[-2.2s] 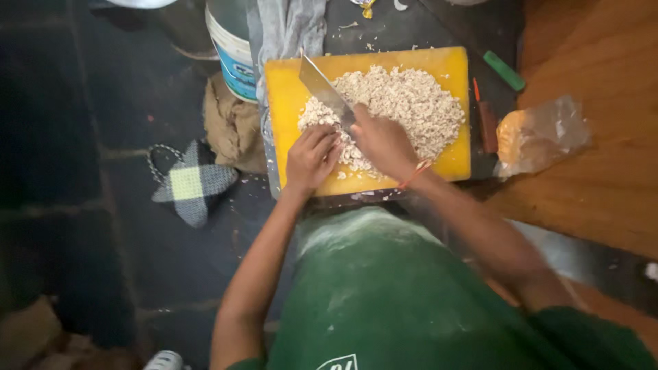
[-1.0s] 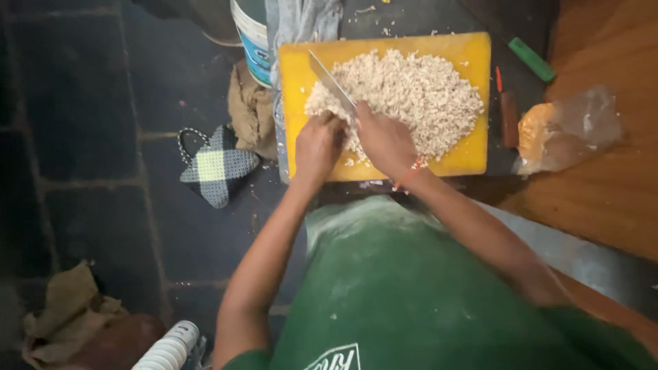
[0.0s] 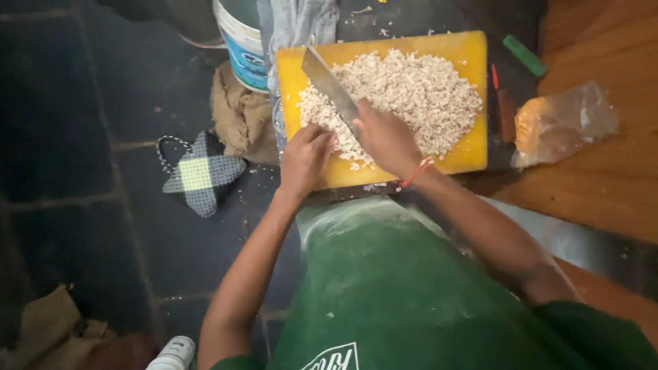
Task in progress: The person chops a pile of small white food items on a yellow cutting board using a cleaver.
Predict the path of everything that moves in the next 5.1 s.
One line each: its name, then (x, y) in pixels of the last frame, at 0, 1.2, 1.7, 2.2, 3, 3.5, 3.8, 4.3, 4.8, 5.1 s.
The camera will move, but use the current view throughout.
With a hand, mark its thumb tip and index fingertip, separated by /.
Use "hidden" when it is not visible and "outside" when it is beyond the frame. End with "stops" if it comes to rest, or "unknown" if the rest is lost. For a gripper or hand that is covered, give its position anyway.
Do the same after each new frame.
steel cleaver: (333, 92) (344, 99) (350, 86) (350, 92) (348, 80) (353, 81) (334, 83) (337, 94) (339, 82) (338, 97)
left hand: (331, 146)/(331, 139) (327, 144)/(330, 138) (322, 129)/(318, 124) (306, 121)/(299, 103) (343, 141)/(323, 105) (336, 140)/(334, 125) (336, 142)/(333, 128) (333, 145)/(330, 139) stops
right hand: (352, 120)/(359, 113) (359, 131)/(368, 119) (363, 120)/(373, 110) (369, 131)/(378, 121) (372, 119)/(381, 110) (382, 128)/(390, 117) (352, 114)/(361, 104) (362, 130)/(370, 116) (362, 128)/(371, 118) (354, 126)/(361, 117)

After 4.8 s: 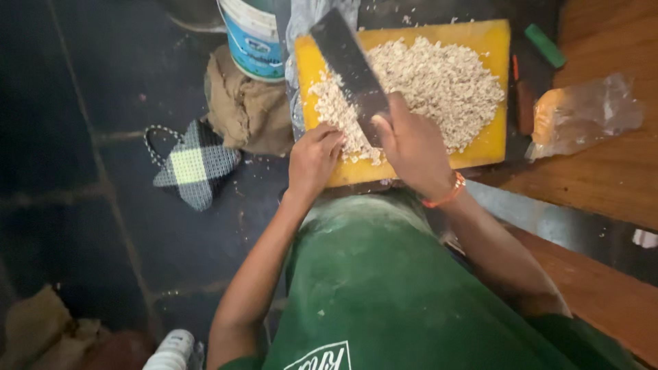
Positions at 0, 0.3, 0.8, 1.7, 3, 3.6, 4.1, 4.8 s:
steel cleaver: (354, 74) (350, 89) (410, 109) (476, 77) (479, 81) (476, 69) (389, 75) (448, 84)
pile of chopped white food: (413, 90) (413, 90) (413, 90) (387, 115) (384, 113) (371, 102) (372, 113) (371, 102)
left hand: (341, 144)/(341, 136) (342, 146)/(342, 138) (357, 80)/(310, 32) (373, 79)/(361, 32) (366, 64)/(377, 36) (315, 76)/(295, 25) (334, 104)/(308, 74) (326, 96)/(303, 57)
right hand: (378, 124)/(388, 113) (368, 121)/(375, 111) (426, 151)/(434, 142) (482, 108)/(482, 101) (486, 137)/(488, 104) (482, 124)/(481, 90) (422, 115)/(411, 90) (461, 132)/(461, 107)

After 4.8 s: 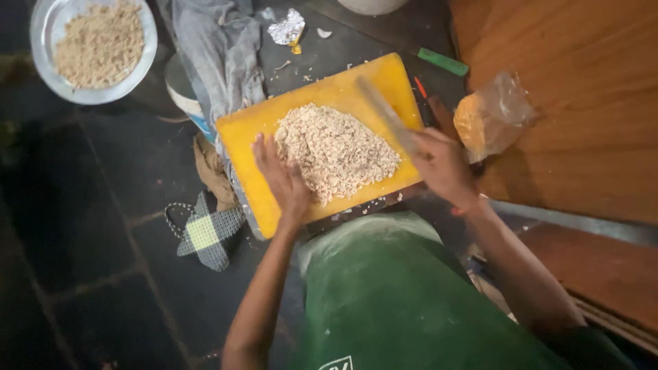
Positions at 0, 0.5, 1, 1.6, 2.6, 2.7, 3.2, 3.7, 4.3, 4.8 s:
steel cleaver: (390, 117) (379, 133) (385, 132) (366, 124) (349, 124) (356, 123) (372, 130) (366, 139) (387, 194) (341, 188)
pile of chopped white food: (333, 151) (343, 156) (347, 148) (309, 150) (312, 149) (319, 147) (334, 155) (314, 159) (321, 142) (320, 140)
left hand: (292, 160)/(268, 135) (339, 118)/(342, 92) (325, 131)/(323, 97) (290, 163)/(260, 145) (285, 157)/(262, 157) (289, 152)/(267, 152) (307, 165)/(288, 160) (346, 141)/(327, 128) (351, 228)/(353, 219) (305, 211)/(306, 205)
right hand: (416, 152)/(408, 132) (394, 182)/(394, 156) (403, 183)/(400, 154) (390, 168)/(380, 142) (376, 150)/(362, 128) (381, 151)/(368, 130) (405, 161)/(392, 140) (407, 159)/(383, 144) (430, 185)/(413, 181) (378, 176)/(371, 170)

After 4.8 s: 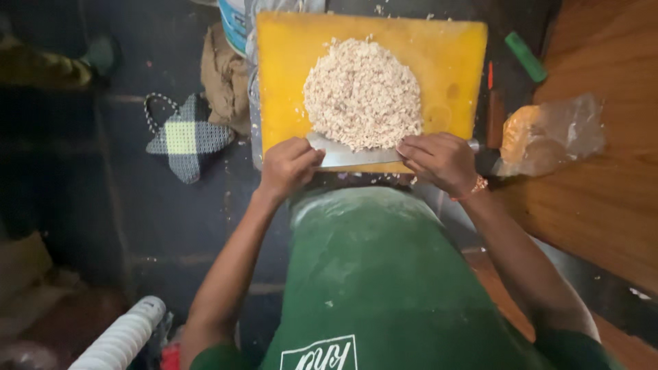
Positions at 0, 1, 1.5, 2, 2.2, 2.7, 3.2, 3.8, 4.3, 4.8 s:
steel cleaver: (362, 154) (385, 144) (363, 100) (399, 122) (413, 108) (416, 87) (451, 52) (410, 38) (430, 23) (445, 31)
pile of chopped white food: (362, 95) (362, 83) (370, 69) (380, 73) (376, 70) (364, 60) (356, 60) stops
left hand: (315, 162)/(319, 155) (350, 36)/(354, 8) (385, 72)/(408, 48) (372, 55)/(386, 24) (368, 54)/(375, 28) (368, 71)/(369, 32) (388, 94)/(383, 46) (396, 84)/(393, 58) (388, 83)/(383, 58) (396, 82)/(391, 58)
right hand: (404, 157)/(401, 149) (430, 134)/(436, 125) (409, 99)/(420, 89) (441, 118)/(451, 110) (458, 102)/(463, 92) (460, 112)/(468, 107) (449, 100)/(466, 86) (423, 85)/(432, 76) (444, 89)/(456, 73) (449, 78)/(466, 55)

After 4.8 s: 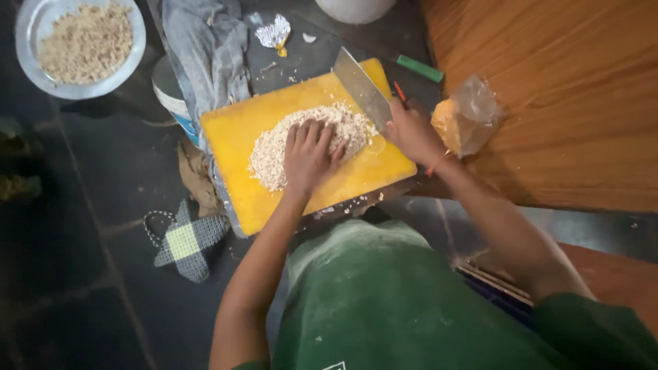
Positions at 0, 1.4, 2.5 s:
steel cleaver: (364, 90) (330, 92) (332, 76)
right hand: (384, 122)/(389, 101) (362, 127)/(366, 116) (367, 119)/(376, 110)

